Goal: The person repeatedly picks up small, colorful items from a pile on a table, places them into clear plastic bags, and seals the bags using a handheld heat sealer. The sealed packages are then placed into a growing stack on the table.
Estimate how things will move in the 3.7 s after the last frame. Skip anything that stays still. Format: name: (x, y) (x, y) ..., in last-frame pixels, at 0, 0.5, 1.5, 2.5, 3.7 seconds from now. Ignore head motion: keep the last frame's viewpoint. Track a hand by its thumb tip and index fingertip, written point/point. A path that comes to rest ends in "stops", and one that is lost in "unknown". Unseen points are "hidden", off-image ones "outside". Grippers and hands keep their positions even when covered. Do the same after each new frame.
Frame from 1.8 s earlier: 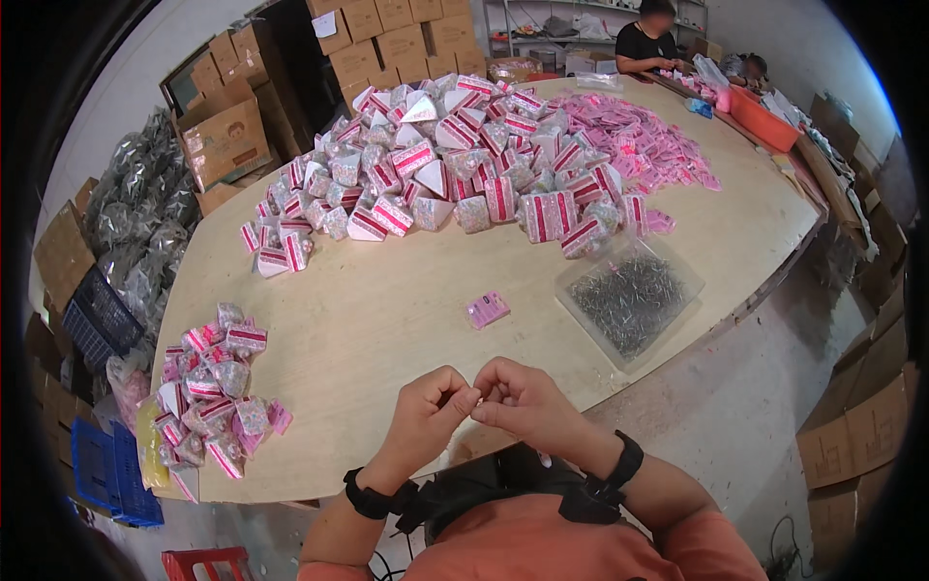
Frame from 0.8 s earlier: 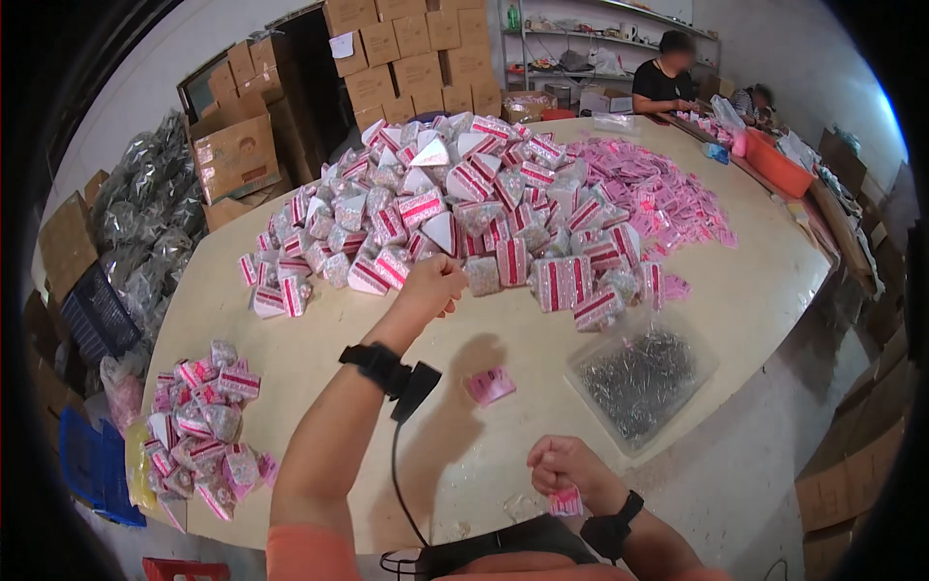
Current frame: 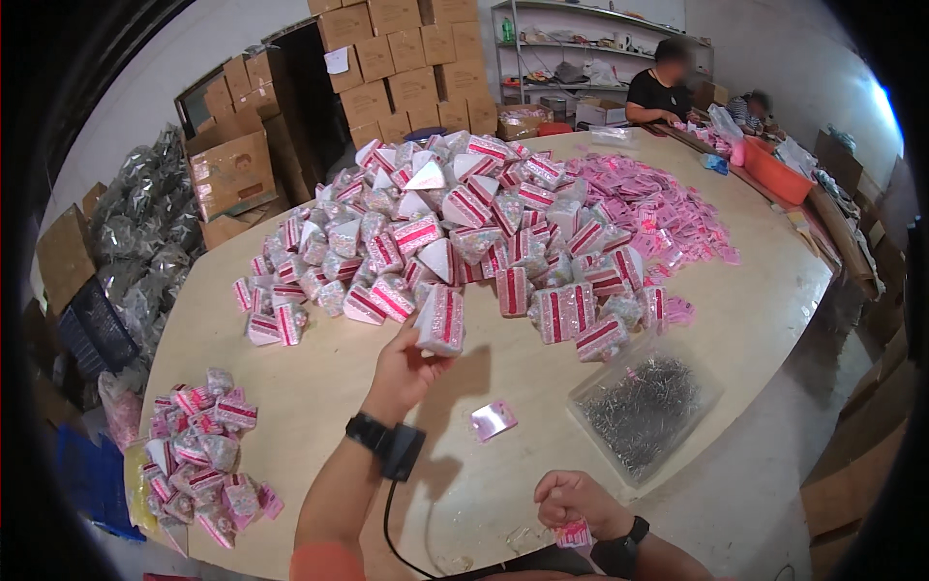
glittery cake-slice ornament: (441, 320) (408, 459) (358, 496) (349, 516) (346, 517)
pink packaged tag: (573, 533) (526, 502) hidden hidden hidden
small metal pin: hidden hidden (408, 525) (381, 543) (396, 534)
left hand: (416, 326)/(435, 316) (386, 450)/(427, 447) (325, 508)/(350, 472) (319, 536)/(341, 485) (343, 549)/(327, 486)
right hand: (550, 492)/(540, 498) (481, 481)/(472, 484) (410, 529)/(398, 517) (401, 549)/(391, 540) (418, 536)/(403, 531)

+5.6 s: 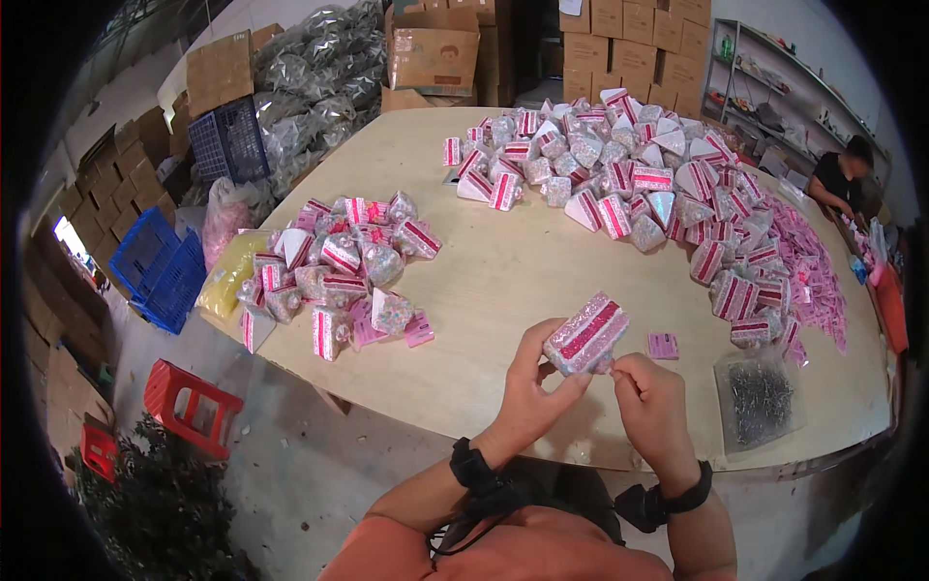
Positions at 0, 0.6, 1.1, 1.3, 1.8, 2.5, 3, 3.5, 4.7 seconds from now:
glittery cake-slice ornament: (586, 336) (571, 343) (547, 349) (557, 345) (397, 310) (413, 308) stops
pink packaged tag: (662, 346) (662, 346) (662, 346) (662, 346) (662, 346) (663, 345) (671, 320) (641, 332) (676, 378)
small metal pin: hidden hidden hidden hidden hidden hidden hidden (765, 367) (685, 368)
left hand: (582, 375)/(565, 322) (572, 383)/(549, 326) (535, 367)/(536, 334) (533, 355)/(532, 327) (388, 285)/(370, 262) (646, 355)/(652, 323) (654, 329)/(650, 309) (609, 327)/(634, 330) (641, 376)/(640, 343)
right hand: (622, 374)/(617, 369) (602, 380)/(602, 374) (571, 379)/(568, 348) (572, 370)/(571, 339) (693, 405)/(686, 404) (737, 410)/(739, 408) (759, 390)/(757, 386) (765, 382)/(764, 379) (697, 367)/(692, 361)

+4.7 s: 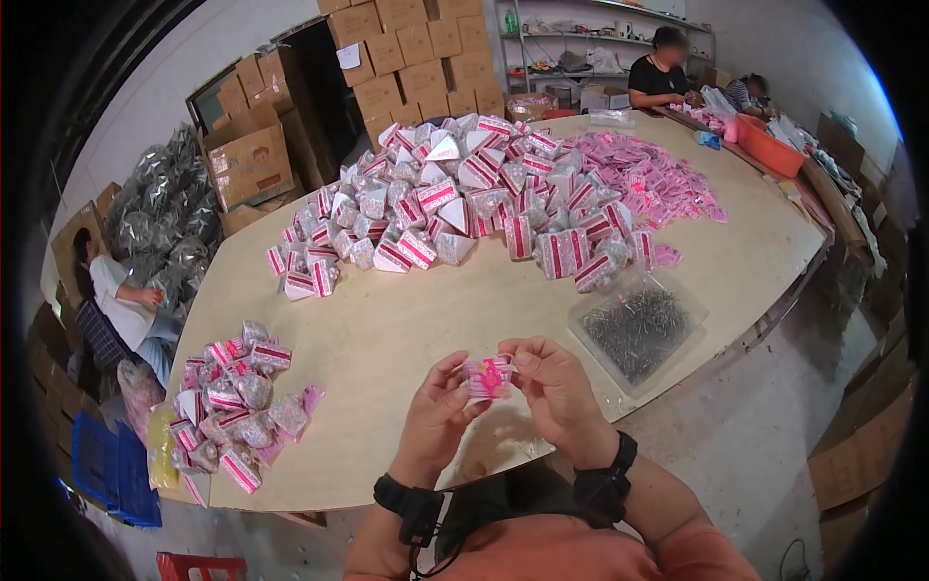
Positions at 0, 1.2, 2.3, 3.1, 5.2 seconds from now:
glittery cake-slice ornament: (454, 248) (454, 248) (454, 248) (454, 248) (495, 332)
pink packaged tag: (488, 378) (512, 457) (539, 440) (552, 425) (565, 419)
small metal pin: (508, 359) hidden (515, 391) (519, 383) hidden
left hand: (465, 388)/(463, 356) (498, 399)/(500, 371) (508, 393)/(497, 397) (481, 353)/(478, 364) (495, 357)/(484, 320)
right hand: (519, 352)/(513, 349) (501, 383)/(512, 391) (511, 407)/(498, 376) (523, 381)/(522, 383) (537, 382)/(529, 389)

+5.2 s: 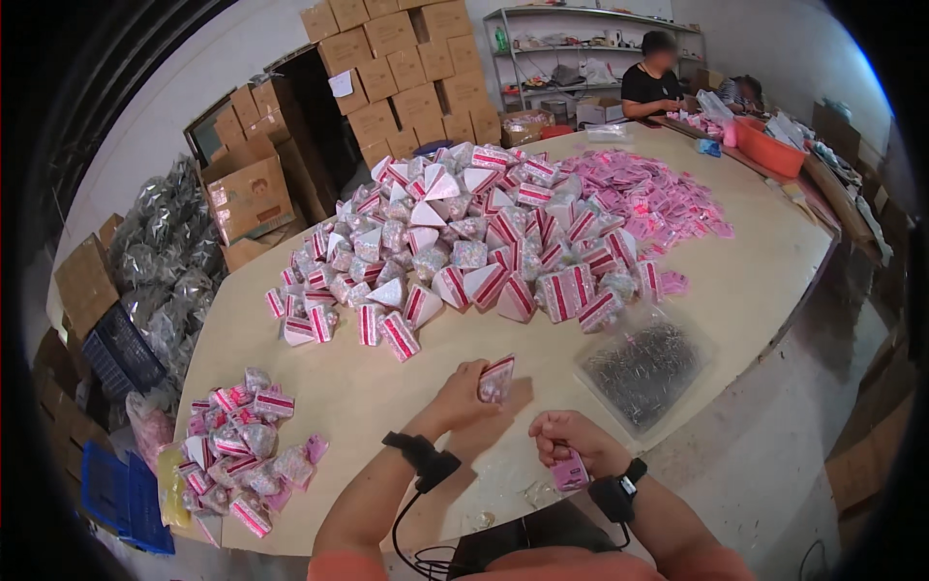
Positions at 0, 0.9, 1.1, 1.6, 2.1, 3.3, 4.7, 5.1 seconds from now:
glittery cake-slice ornament: (496, 381) (459, 459) (446, 461) (436, 469) (437, 466) (446, 465) hidden hidden
pink packaged tag: (569, 471) hidden hidden hidden hidden hidden (228, 450) (228, 450)
left hand: (498, 403)/(486, 365) (490, 483)/(457, 430) (477, 482)/(437, 436) (471, 482)/(423, 443) (471, 480)/(422, 442) (479, 478)/(430, 442) (261, 498)/(222, 490) (239, 521)/(205, 514)
right hand: (541, 429)/(533, 437) (491, 493)/(484, 481) (483, 502)/(478, 486) (478, 502)/(479, 497) (482, 497)/(473, 488) (484, 481)/(490, 476) (498, 490)/(498, 492) (495, 492)/(498, 493)

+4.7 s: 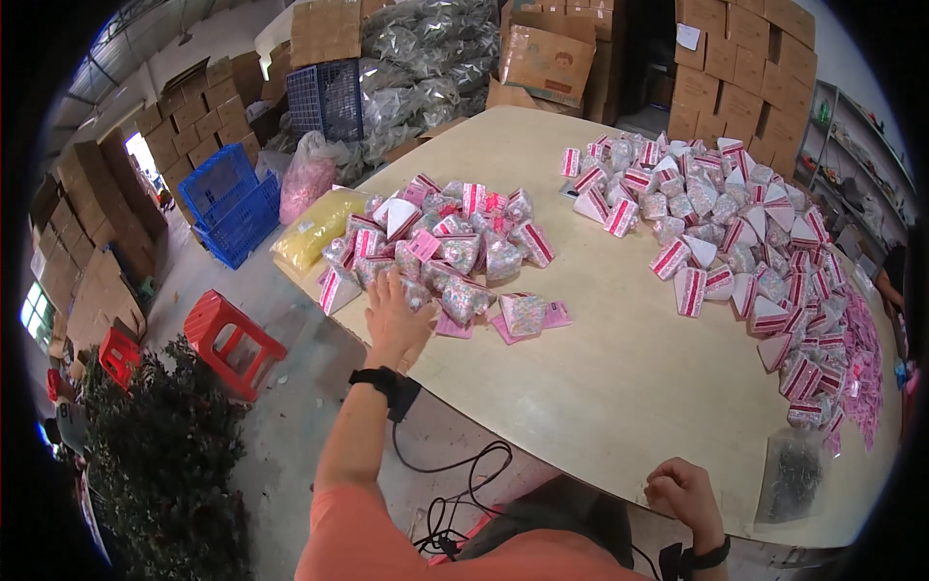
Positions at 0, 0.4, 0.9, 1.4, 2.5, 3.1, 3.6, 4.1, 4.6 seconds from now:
clear tray of metal pins: (794, 479) (794, 479) (794, 479) (790, 480) (835, 497) (842, 497) (834, 498) (839, 498) hidden
left hand: (425, 306)/(389, 269) (364, 303)/(332, 271) (369, 309)/(362, 285) (560, 435)/(575, 418) (545, 430)/(556, 392) (544, 445)/(537, 398) (574, 497)/(554, 466) (663, 517)/(649, 486) (838, 428)/(830, 404)
right hand: (659, 481)/(655, 482) (655, 480)/(651, 482) (732, 489)/(736, 481) (747, 521)/(752, 520) (805, 543)/(808, 540) (811, 539)/(813, 538) (797, 543)/(800, 542) (807, 545)/(809, 544) (873, 464)/(870, 462)

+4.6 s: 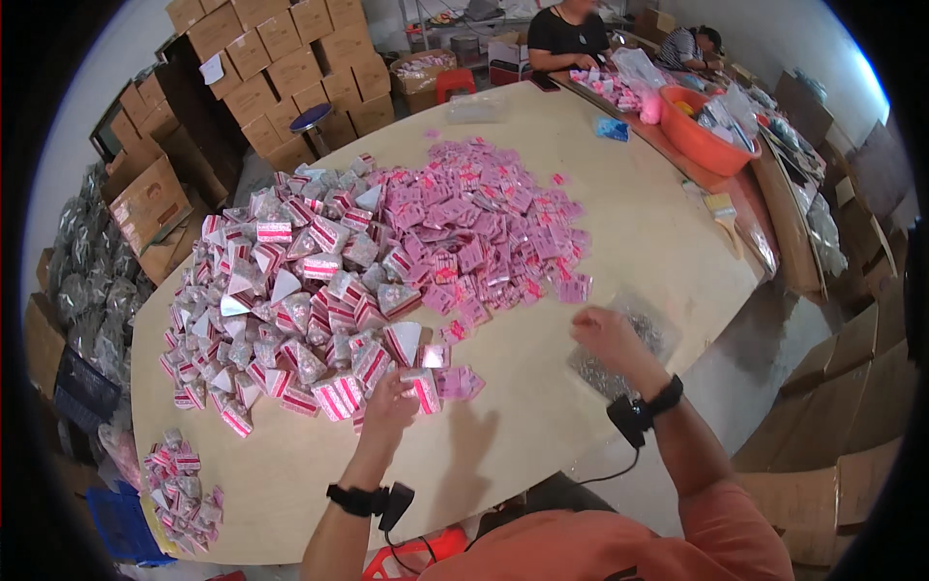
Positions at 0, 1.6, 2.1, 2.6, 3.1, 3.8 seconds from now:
bunch of pink packaged tags: hidden (497, 277) (509, 254) (304, 350) (253, 463) (263, 470)
left hand: (415, 400)/(399, 373) (512, 295)/(471, 257) (530, 287)/(482, 230) (355, 397)/(274, 344) (277, 483)/(235, 459) (271, 492)/(239, 466)
right hand: (576, 334)/(578, 322) (506, 288)/(496, 260) (517, 277)/(517, 230) (317, 404)/(312, 332) (250, 456)/(245, 448) (280, 466)/(279, 448)

